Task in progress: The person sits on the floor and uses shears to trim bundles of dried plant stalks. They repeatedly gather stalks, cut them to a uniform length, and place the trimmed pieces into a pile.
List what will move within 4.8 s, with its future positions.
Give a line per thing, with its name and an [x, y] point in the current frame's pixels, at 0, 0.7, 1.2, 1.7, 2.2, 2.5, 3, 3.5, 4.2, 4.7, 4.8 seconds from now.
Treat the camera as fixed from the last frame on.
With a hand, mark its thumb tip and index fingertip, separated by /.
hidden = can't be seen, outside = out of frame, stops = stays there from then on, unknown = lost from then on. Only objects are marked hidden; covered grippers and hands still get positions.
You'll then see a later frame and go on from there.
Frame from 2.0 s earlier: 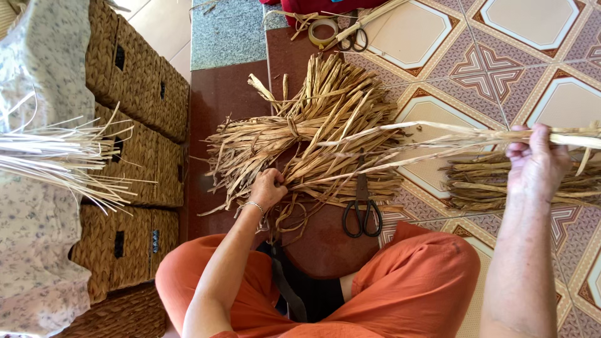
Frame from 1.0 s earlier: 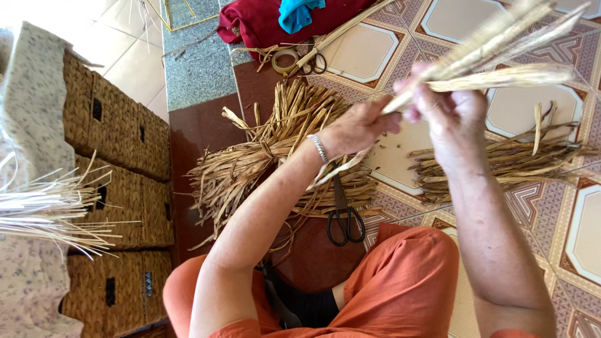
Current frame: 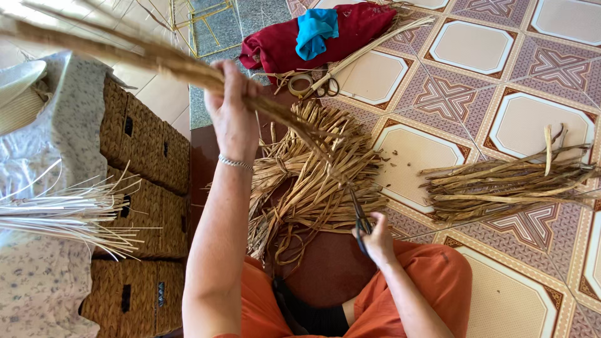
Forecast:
large black-handled shears: [360, 221] [354, 228] [366, 220] [365, 270] [340, 278] [340, 267] [346, 262] [352, 268] [349, 262] [353, 252] [353, 249]
handful of long dried stalks: [202, 77] [210, 152] [223, 162] [214, 161] [215, 164] [215, 167] [214, 168] [222, 176] [223, 178] [229, 179] [231, 178]
left hand: [229, 63]/[234, 68] [193, 139]/[206, 142] [197, 148]/[210, 149] [188, 154]/[200, 153] [186, 156]/[199, 155] [184, 160]/[197, 158] [181, 161]/[191, 159] [175, 158]/[186, 161] [178, 160]/[194, 161] [187, 157]/[203, 159] [189, 157]/[205, 159]
right hand: [353, 226]/[372, 210] [368, 236]/[340, 220] [372, 220]/[353, 215] [373, 260]/[353, 269] [360, 262]/[324, 276] [352, 252]/[325, 264] [363, 256]/[333, 256] [367, 262]/[340, 263] [356, 278]/[340, 248] [346, 259]/[352, 234] [347, 258]/[350, 236]

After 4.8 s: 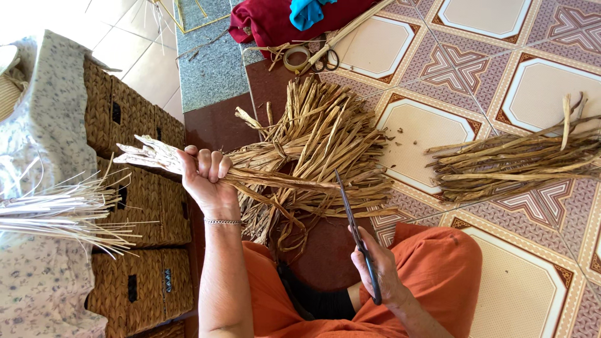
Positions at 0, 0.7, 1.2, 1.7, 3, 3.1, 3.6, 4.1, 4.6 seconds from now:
large black-handled shears: [359, 240] [362, 237] [367, 221] [367, 221] [349, 214] [350, 214] [368, 208] [361, 212] [362, 214]
handful of long dried stalks: [224, 173] [221, 174] [222, 169] [219, 171] [229, 173] [228, 173] [228, 166] [347, 172] [380, 221]
left hand: [174, 152]/[192, 155] [168, 154]/[182, 157] [179, 151]/[199, 155] [175, 155]/[194, 156] [178, 159]/[195, 159] [178, 158]/[195, 159] [197, 142]/[217, 143] [347, 191]/[352, 188] [366, 219]/[373, 203]
right hand: [353, 252]/[356, 228] [378, 244]/[356, 226] [374, 220]/[357, 215] [381, 230]/[359, 212] [374, 212]/[336, 211] [374, 212]/[339, 210] [361, 210]/[370, 212] [365, 226]/[370, 219] [396, 217]/[393, 200]

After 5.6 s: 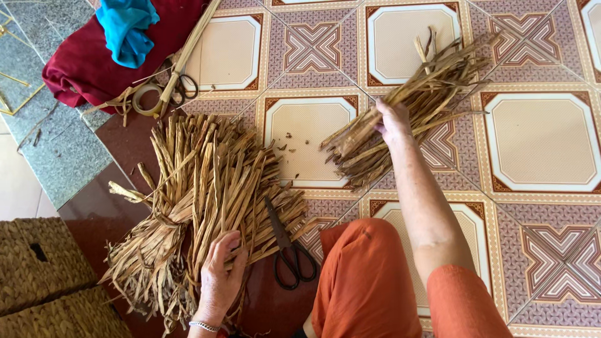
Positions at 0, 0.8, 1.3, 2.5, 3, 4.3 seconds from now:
thick bundle of dried stalks: [235, 225] [235, 225] [227, 239] [249, 240] [249, 245] [214, 249]
loop of straw binding: hidden hidden [176, 299] [230, 293] [230, 292] [289, 328]
left hand: [245, 249]/[237, 232] [142, 272]/[142, 268] [190, 319]/[157, 303] [198, 326]/[197, 314] [179, 317]/[186, 314] [167, 303]/[165, 298]
right hand: [377, 99]/[376, 103] [300, 166]/[302, 165] [214, 319]/[220, 309] [216, 329]/[213, 314] [208, 337]/[212, 327] [264, 293]/[276, 280]

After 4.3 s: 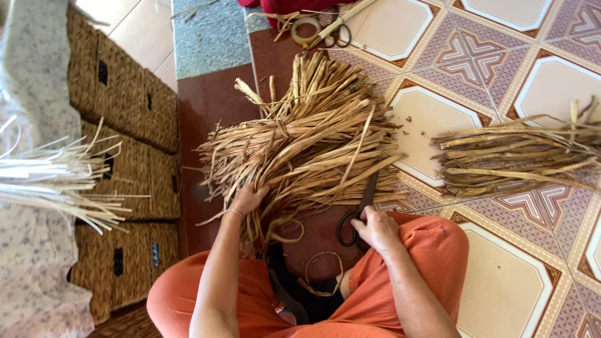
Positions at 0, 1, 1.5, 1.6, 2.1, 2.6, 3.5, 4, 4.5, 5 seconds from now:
large black-handled shears: [364, 208] [376, 201] [387, 210] [386, 208] [400, 199] [387, 192] [422, 195] [411, 189] [400, 190] [396, 192]
thick bundle of dried stalks: [300, 174] [307, 162] stops
small bunch of pale dried stalks: hidden [348, 149] [355, 169] [361, 166] [362, 156] [370, 169] [368, 165] [379, 159] [366, 170] [364, 169]
left hand: [273, 184]/[265, 182] [342, 157]/[346, 146] [359, 167]/[357, 165] [369, 169]/[361, 162] [369, 160]/[366, 157] [375, 178]/[367, 175] [379, 168]/[375, 171] [390, 164]/[385, 163] [376, 177]/[374, 176] [375, 175]/[373, 173]
right hand: [350, 221]/[363, 218] [372, 210]/[382, 203] [381, 213]/[380, 211] [381, 215]/[381, 214] [401, 200]/[398, 193] [405, 194]/[388, 184] [447, 190]/[418, 187] [431, 187]/[411, 183] [418, 191]/[400, 185] [415, 190]/[399, 185]

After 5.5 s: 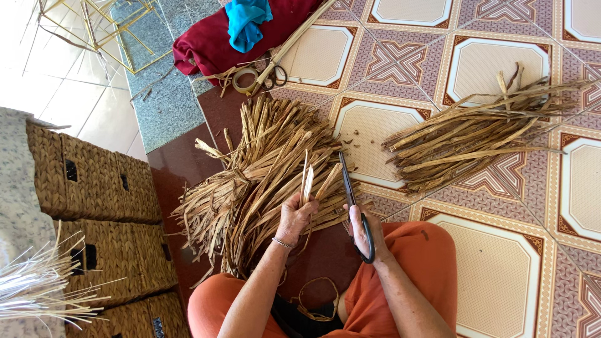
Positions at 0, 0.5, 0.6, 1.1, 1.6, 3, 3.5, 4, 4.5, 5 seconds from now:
small bunch of pale dried stalks: [305, 200] [279, 180] [287, 179] [287, 183] [297, 188] [291, 177] [292, 180] [298, 189] [299, 187] [304, 189]
left hand: [317, 203]/[315, 202] [291, 183]/[285, 181] [295, 182]/[290, 184] [297, 185]/[296, 186] [306, 191]/[308, 191] [302, 181]/[296, 182] [300, 185]/[300, 184] [309, 197]/[307, 196] [311, 192]/[310, 187] [314, 196]/[313, 191]
right hand: [354, 209]/[346, 209] [366, 201]/[349, 206] [362, 201]/[348, 207] [347, 207]/[338, 203] [347, 207]/[339, 199] [355, 201]/[343, 203] [348, 202]/[339, 200] [351, 202]/[341, 199] [365, 198]/[346, 196] [352, 205]/[340, 198]

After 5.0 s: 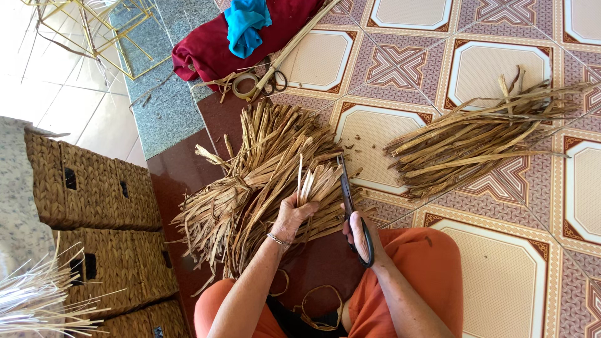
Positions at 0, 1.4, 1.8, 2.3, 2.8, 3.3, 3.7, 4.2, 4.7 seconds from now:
large black-handled shears: [350, 212] [354, 211] [341, 214] [344, 212] [364, 207] [349, 210] [354, 209] [334, 214] [328, 209]
small bunch of pale dried stalks: [306, 197] [293, 186] [290, 196] [301, 202] [302, 195] [291, 193] [309, 203] [277, 193] [282, 199]
left hand: [317, 205]/[316, 199] [297, 193]/[291, 196] [302, 197]/[302, 193] [316, 206]/[314, 198] [314, 205]/[303, 199] [302, 198]/[301, 196] [319, 214]/[301, 208] [291, 195]/[292, 196] [298, 201]/[297, 201]
right hand: [356, 213]/[344, 206] [358, 210]/[344, 213] [342, 214]/[336, 213] [345, 211]/[338, 212] [371, 204]/[351, 205] [351, 209]/[340, 206] [357, 208]/[345, 207] [337, 216]/[326, 210] [328, 212]/[325, 203]

